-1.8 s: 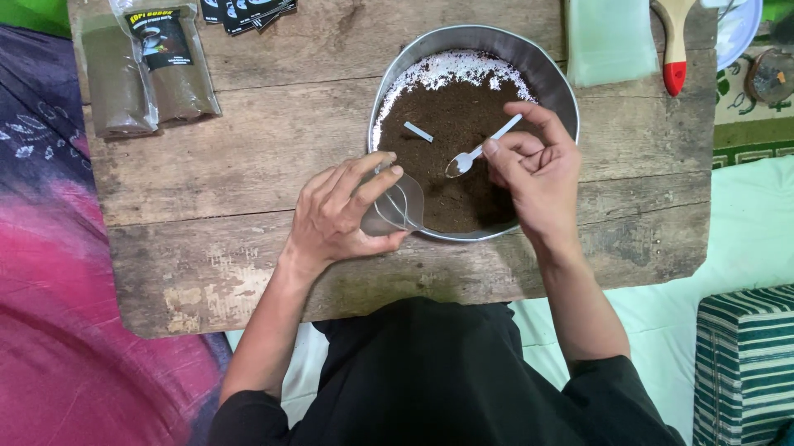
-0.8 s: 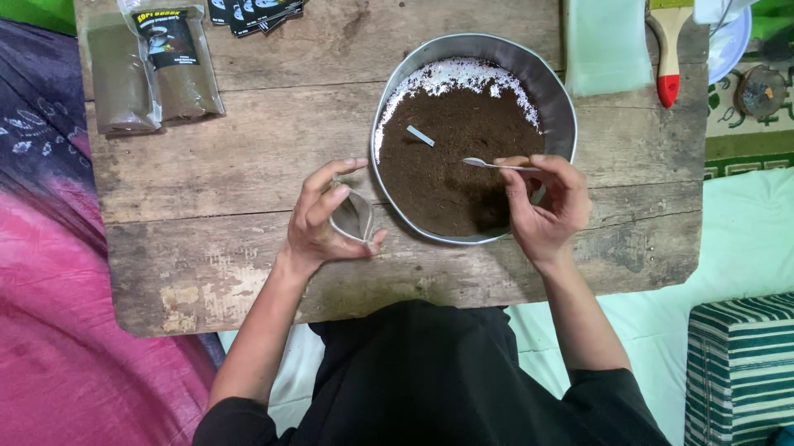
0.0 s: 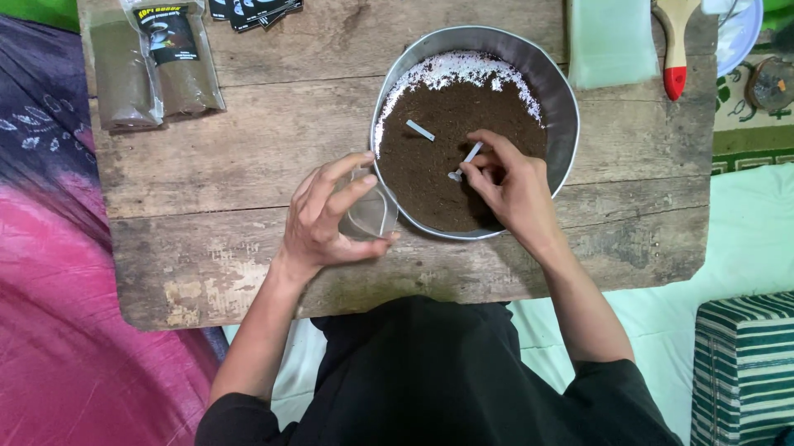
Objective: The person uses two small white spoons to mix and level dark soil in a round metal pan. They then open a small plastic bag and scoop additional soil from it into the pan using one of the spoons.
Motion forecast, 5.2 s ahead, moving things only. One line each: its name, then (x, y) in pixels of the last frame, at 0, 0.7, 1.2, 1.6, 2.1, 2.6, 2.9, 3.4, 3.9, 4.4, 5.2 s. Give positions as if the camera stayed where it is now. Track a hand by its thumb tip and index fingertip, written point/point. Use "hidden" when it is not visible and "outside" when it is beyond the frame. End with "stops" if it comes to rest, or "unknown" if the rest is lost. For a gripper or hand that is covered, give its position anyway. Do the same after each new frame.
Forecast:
small white plastic spoon: (466, 161) (420, 174) (457, 191) (480, 171) (476, 162) (440, 164) (490, 151) (445, 135) (465, 135) (448, 161) (497, 162)
small open clear plastic pouch: (368, 208) (385, 204) (351, 224) (356, 222) (362, 195) (351, 206) (362, 207) (336, 191) (360, 196) (397, 201) (327, 216)
left hand: (399, 238)/(373, 179) (401, 219)/(395, 165) (391, 241)/(350, 202) (393, 232)/(352, 194) (392, 210)/(359, 162) (392, 230)/(351, 170) (390, 235)/(368, 176) (378, 220)/(335, 153) (393, 232)/(365, 150) (415, 226)/(401, 161) (373, 234)/(312, 197)
right hand: (464, 167)/(468, 139) (422, 176)/(445, 143) (459, 200)/(493, 203) (477, 173)/(504, 158) (479, 164)/(493, 146) (443, 169)/(440, 145) (490, 153)/(493, 128) (448, 139)/(448, 112) (466, 135)/(475, 114) (449, 161)/(473, 127) (498, 163)/(519, 148)

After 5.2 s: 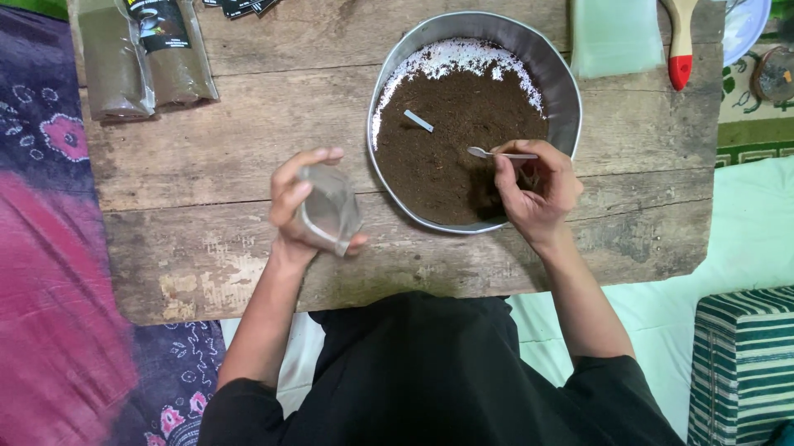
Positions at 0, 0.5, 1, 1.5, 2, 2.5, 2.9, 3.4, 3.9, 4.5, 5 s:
small white plastic spoon: (500, 155) (495, 153) (495, 132) (451, 150) (479, 134) (496, 124) (448, 153) (471, 188) (498, 157) (491, 158) (487, 152)
small open clear plastic pouch: (328, 208) (337, 191) (359, 191) (371, 196) (381, 186) (363, 194) (398, 188) (364, 215) (348, 199) (340, 214) (341, 190)
left hand: (374, 227)/(312, 188) (383, 214)/(331, 157) (391, 227)/(356, 158) (394, 227)/(373, 163) (403, 214)/(388, 146) (400, 233)/(361, 164) (423, 215)/(406, 147) (399, 240)/(371, 194) (390, 209)/(342, 166) (382, 229)/(322, 200) (390, 208)/(329, 157)
right hand: (501, 156)/(523, 140) (495, 149)/(514, 139) (496, 128)/(505, 112) (455, 150)/(453, 136) (475, 137)/(481, 117) (502, 120)/(519, 97) (453, 157)/(473, 130) (483, 192)/(514, 200) (495, 157)/(517, 159) (487, 157)/(506, 156) (484, 151)/(501, 151)

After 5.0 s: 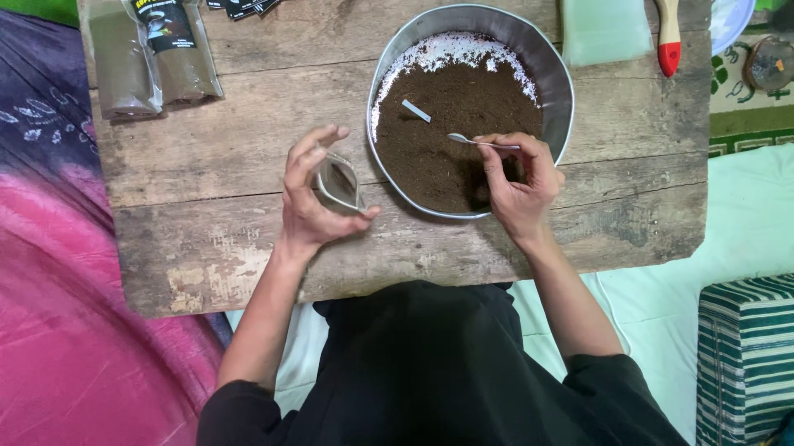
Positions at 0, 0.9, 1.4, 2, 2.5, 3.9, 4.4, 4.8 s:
small white plastic spoon: (481, 142) (475, 134) (472, 136) (445, 120) (463, 116) (473, 134) (462, 136) (475, 131)
small open clear plastic pouch: (337, 183) (344, 188) (346, 197) (365, 173) (383, 168) (358, 171) (358, 175) (369, 175)
left hand: (386, 200)/(324, 151) (394, 209)/(336, 149) (393, 211)/(338, 167) (388, 196)/(373, 136) (404, 195)/(388, 127) (391, 207)/(369, 135) (390, 205)/(361, 143) (399, 205)/(377, 137)
right hand: (478, 142)/(496, 141) (477, 134)/(489, 129) (472, 135)/(484, 126) (445, 123)/(446, 96) (470, 112)/(478, 84) (476, 139)/(482, 125) (466, 136)/(470, 124) (478, 132)/(485, 117)

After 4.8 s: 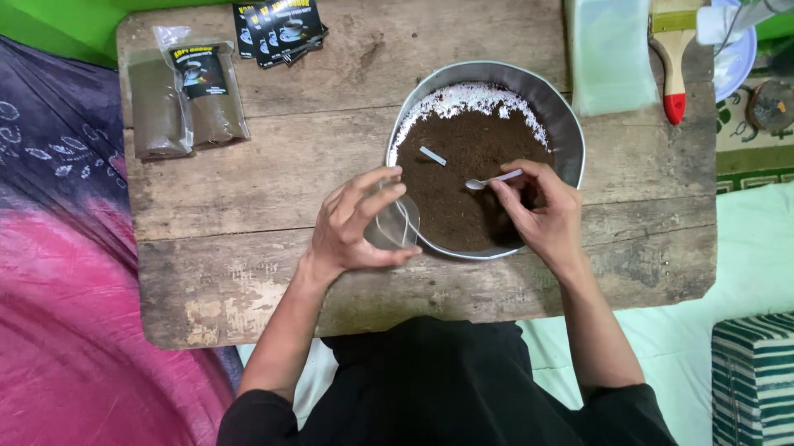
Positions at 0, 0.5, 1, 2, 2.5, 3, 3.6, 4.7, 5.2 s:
small white plastic spoon: (494, 180) (464, 181) (447, 192) (485, 194) (473, 179) (445, 189) (495, 184) (492, 183) (487, 166)
small open clear plastic pouch: (393, 221) (410, 219) (413, 216) (354, 246) (362, 229) (371, 220) (364, 231) (398, 229) (405, 230)
left hand: (421, 249)/(403, 186) (422, 241)/(427, 189) (424, 238)/(422, 182) (394, 264)/(342, 237) (403, 240)/(358, 199) (401, 238)/(371, 195) (403, 267)/(367, 203) (416, 255)/(412, 199) (422, 258)/(418, 204)
right hand: (496, 181)/(503, 168) (464, 188)/(466, 170) (452, 195)/(465, 172) (489, 195)/(494, 186) (474, 179)/(475, 163) (452, 191)/(446, 180) (498, 187)/(494, 170) (495, 190)/(494, 170) (489, 167)/(493, 152)

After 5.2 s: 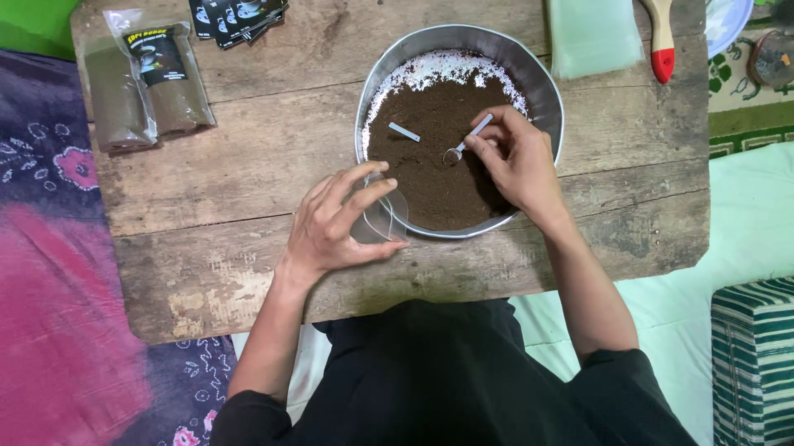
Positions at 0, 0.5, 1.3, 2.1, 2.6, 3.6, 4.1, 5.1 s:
small white plastic spoon: (468, 140) (448, 161) (462, 192) (468, 166) (435, 186) (442, 175) (448, 161) (479, 143)
small open clear plastic pouch: (383, 212) (389, 205) (354, 237) (330, 224) (332, 219) (324, 215) (326, 209) (372, 204)
left hand: (403, 240)/(395, 184) (419, 225)/(394, 171) (406, 260)/(350, 209) (373, 230)/(313, 205) (378, 226)/(318, 194) (370, 230)/(301, 203) (373, 238)/(307, 188) (406, 230)/(378, 168)
right hand: (470, 141)/(474, 125) (453, 159)/(465, 136) (474, 197)/(496, 198) (470, 166)/(475, 156) (439, 188)/(435, 175) (446, 178)/(440, 163) (455, 166)/(452, 153) (486, 140)/(492, 120)

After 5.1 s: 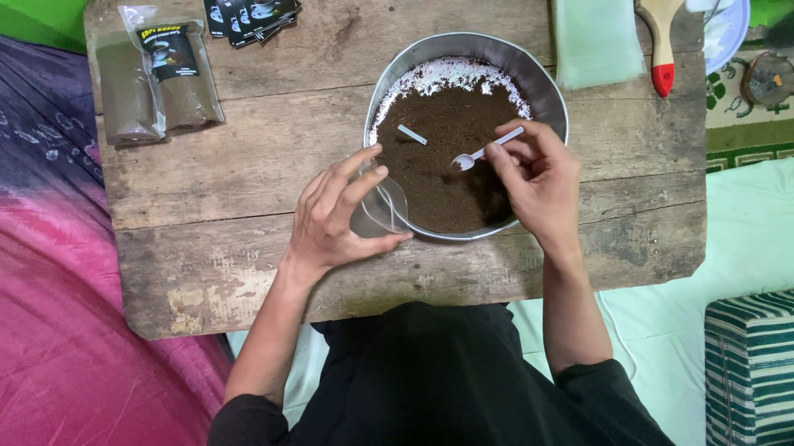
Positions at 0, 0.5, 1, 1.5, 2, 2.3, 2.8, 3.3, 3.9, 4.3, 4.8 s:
small white plastic spoon: (486, 150) (409, 206) (476, 164) (460, 157) (481, 152) (409, 211) (472, 185) (461, 167) (469, 154) (420, 191) (485, 182)
small open clear plastic pouch: (381, 206) (393, 205) (347, 216) (360, 204) (393, 203) (394, 206) (345, 233) (359, 216) (390, 213) (396, 211) (357, 224)
left hand: (413, 233)/(389, 170) (415, 227)/(401, 170) (391, 223)/(339, 190) (409, 239)/(353, 173) (417, 223)/(401, 163) (417, 229)/(402, 168) (392, 259)/(332, 221) (400, 228)/(354, 186) (413, 237)/(394, 179) (417, 231)/(405, 174) (399, 262)/(368, 213)
right hand: (493, 147)/(500, 128) (419, 206)/(409, 204) (479, 161)/(484, 151) (461, 162)/(462, 142) (488, 147)/(498, 122) (422, 219)/(412, 213) (482, 187)/(494, 191) (465, 167)/(468, 157) (473, 153)/(477, 133) (422, 194)/(427, 177) (493, 184)/(514, 186)

